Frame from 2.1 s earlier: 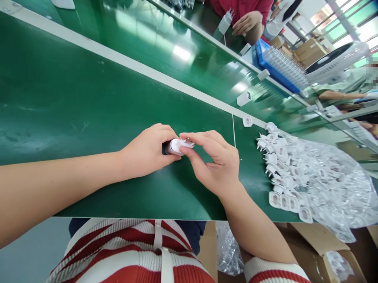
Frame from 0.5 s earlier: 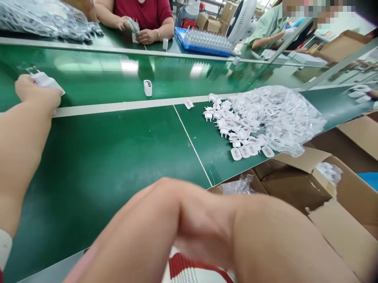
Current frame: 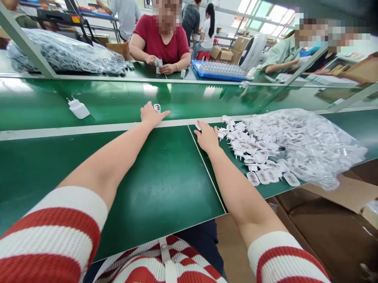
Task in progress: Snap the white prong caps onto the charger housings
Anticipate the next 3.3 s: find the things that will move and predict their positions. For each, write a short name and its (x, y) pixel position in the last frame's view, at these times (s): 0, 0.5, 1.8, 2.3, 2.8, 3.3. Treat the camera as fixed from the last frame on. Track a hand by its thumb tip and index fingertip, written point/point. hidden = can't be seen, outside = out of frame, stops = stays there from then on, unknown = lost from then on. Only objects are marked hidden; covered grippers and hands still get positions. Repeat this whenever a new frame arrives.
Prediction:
white charger housing: (157, 108) (153, 157) (145, 168) stops
white prong cap: (198, 126) (182, 142) (152, 163) stops
left hand: (164, 114)/(152, 104) (159, 160)/(156, 147) (156, 171)/(156, 165) (157, 170)/(157, 166) (157, 170)/(156, 167) (155, 169)/(155, 164)
right hand: (196, 131)/(197, 121) (177, 154)/(175, 137) (152, 163)/(147, 160) (152, 161)/(147, 162) (151, 161)/(149, 161) (147, 167)/(144, 154)

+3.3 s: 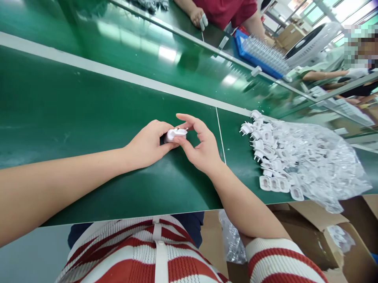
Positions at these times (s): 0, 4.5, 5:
right hand: (174, 139)/(173, 123) (288, 137)/(318, 138) (297, 143)/(304, 143)

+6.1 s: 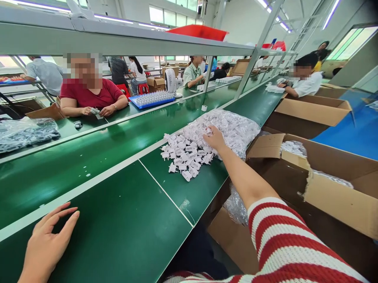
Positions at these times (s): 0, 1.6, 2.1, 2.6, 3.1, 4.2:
left hand: (75, 212)/(75, 212) (87, 211)/(85, 212) (87, 212)/(85, 212) (78, 213)/(81, 212) stops

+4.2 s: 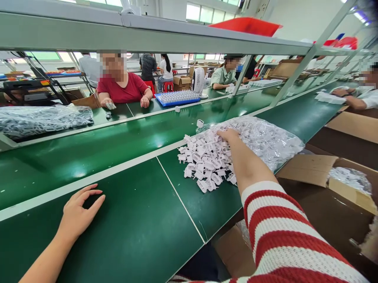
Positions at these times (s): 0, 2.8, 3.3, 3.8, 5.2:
white charger housing: hidden (161, 140) (130, 177) (75, 242) (73, 222)
right hand: (217, 132)/(221, 131) (165, 175)/(163, 170) (176, 137)/(180, 133) (167, 136)/(170, 134) (119, 234)/(117, 197)

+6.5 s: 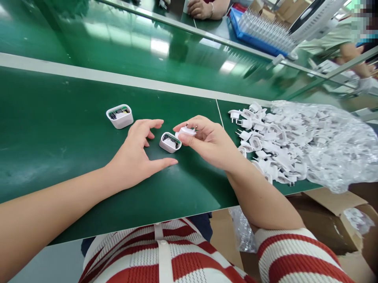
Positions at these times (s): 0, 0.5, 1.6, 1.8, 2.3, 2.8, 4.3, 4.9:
white charger housing: (170, 142) (166, 144) (162, 147) (161, 147) (166, 148) (92, 44) hidden hidden
white charger housing: (120, 116) (120, 116) (120, 116) (120, 116) (120, 116) (120, 116) (167, 142) (163, 146)
white prong cap: (187, 133) (184, 132) (168, 142) (167, 143) (169, 139) (82, 29) hidden hidden
white prong cap: hidden hidden hidden hidden hidden hidden (175, 131) (183, 127)
left hand: (175, 161)/(164, 124) (172, 152)/(168, 133) (173, 153)/(169, 145) (173, 153)/(168, 145) (177, 153)/(173, 141) (117, 45)/(91, 41) (172, 152)/(170, 139) (173, 162)/(167, 128)
right hand: (176, 135)/(176, 133) (183, 135)/(179, 128) (168, 141)/(164, 140) (170, 139)/(165, 142) (178, 144)/(180, 111) (236, 129)/(232, 123) (169, 134)/(169, 127) (178, 128)/(181, 116)

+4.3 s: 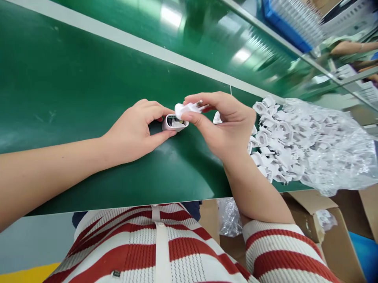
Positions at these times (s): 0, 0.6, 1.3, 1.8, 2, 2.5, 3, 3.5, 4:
white charger housing: (175, 123) (168, 127) (164, 130) (163, 128) (164, 130) (163, 127) (166, 130) (164, 128) (162, 128)
white prong cap: (188, 109) (198, 106) (173, 125) (172, 124) (172, 125) (172, 122) (173, 124) (171, 124) (174, 123)
left hand: (178, 134)/(178, 121) (177, 146)/(175, 107) (177, 139)/(170, 130) (176, 136)/(166, 130) (176, 136)/(167, 130) (174, 135)/(166, 130) (173, 136)/(166, 132) (173, 134)/(163, 133) (170, 134)/(166, 133)
right hand: (181, 111)/(181, 104) (193, 105)/(196, 93) (174, 127)/(169, 121) (174, 122)/(167, 124) (179, 121)/(170, 122) (173, 123)/(168, 124) (176, 123)/(168, 125) (167, 126)/(162, 120) (160, 129)/(164, 120)

